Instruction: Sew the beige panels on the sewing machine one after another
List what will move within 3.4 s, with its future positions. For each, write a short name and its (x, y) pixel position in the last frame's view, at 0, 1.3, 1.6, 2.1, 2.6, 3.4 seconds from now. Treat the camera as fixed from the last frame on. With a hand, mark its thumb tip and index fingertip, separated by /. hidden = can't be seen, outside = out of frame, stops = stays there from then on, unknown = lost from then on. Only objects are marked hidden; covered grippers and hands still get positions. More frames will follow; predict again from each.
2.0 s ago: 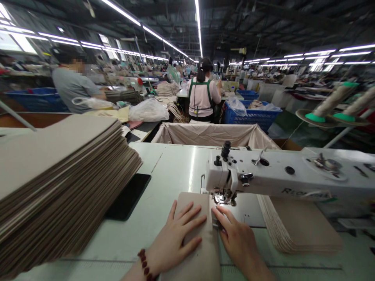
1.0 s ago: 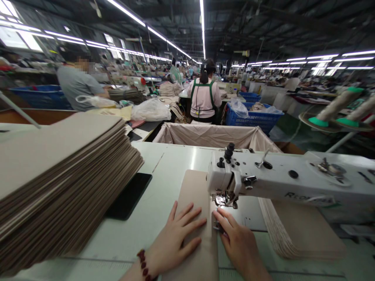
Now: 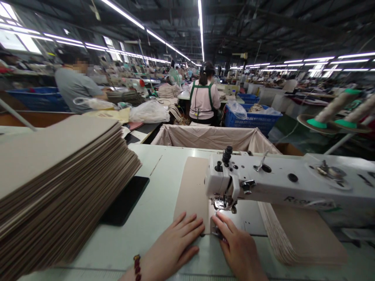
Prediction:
beige panel: (194, 191) (195, 175) (195, 175) (195, 176) (158, 243) (171, 266)
small thread snips: hidden hidden hidden hidden (237, 250) outside
left hand: (198, 249)/(209, 227) (203, 220)/(208, 201) (202, 220)/(208, 202) (201, 218)/(203, 196) (153, 255)/(168, 231) outside
right hand: (230, 240)/(213, 217) (230, 240)/(213, 217) (230, 239)/(213, 218) (229, 239)/(214, 217) (237, 251)/(225, 234) outside/(241, 266)

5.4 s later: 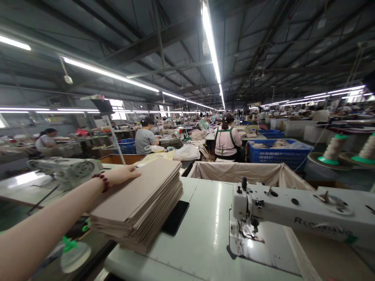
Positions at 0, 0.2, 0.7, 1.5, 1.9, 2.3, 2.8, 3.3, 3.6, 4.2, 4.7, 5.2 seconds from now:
beige panel: (141, 186) (140, 187) (158, 176) stops
beige panel: hidden hidden hidden (227, 269) (227, 268) (227, 267) (226, 256) (224, 244) (224, 237) (226, 220) (224, 211) (225, 202)
left hand: (145, 169)/(137, 174) (145, 173)/(138, 176) outside/(233, 253) (227, 257)/(235, 241) (228, 255)/(236, 242) (228, 257)/(237, 242) (228, 256)/(236, 243) (228, 256)/(236, 243) (228, 256)/(236, 243) (229, 260)/(237, 244) (232, 255)/(239, 238) (235, 243)/(238, 225)

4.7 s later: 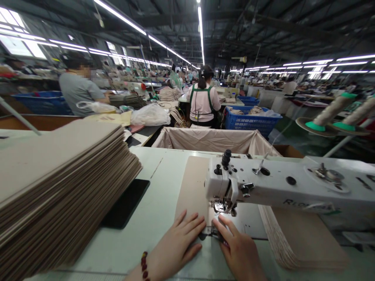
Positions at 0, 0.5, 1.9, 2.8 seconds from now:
beige panel: (194, 189) (195, 179) (169, 236) (169, 274)
small thread snips: hidden hidden (225, 239) outside
left hand: (200, 245)/(210, 224) (204, 227)/(209, 206) (174, 224)/(180, 210) outside
right hand: (230, 243)/(214, 220) (230, 242)/(214, 220) (229, 242)/(216, 223) outside

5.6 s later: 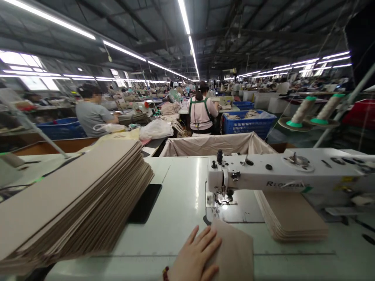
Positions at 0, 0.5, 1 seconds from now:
beige panel: (230, 259) (204, 258) (202, 244)
left hand: (213, 269)/(222, 239) (196, 243)/(204, 222) (201, 226)/(205, 207)

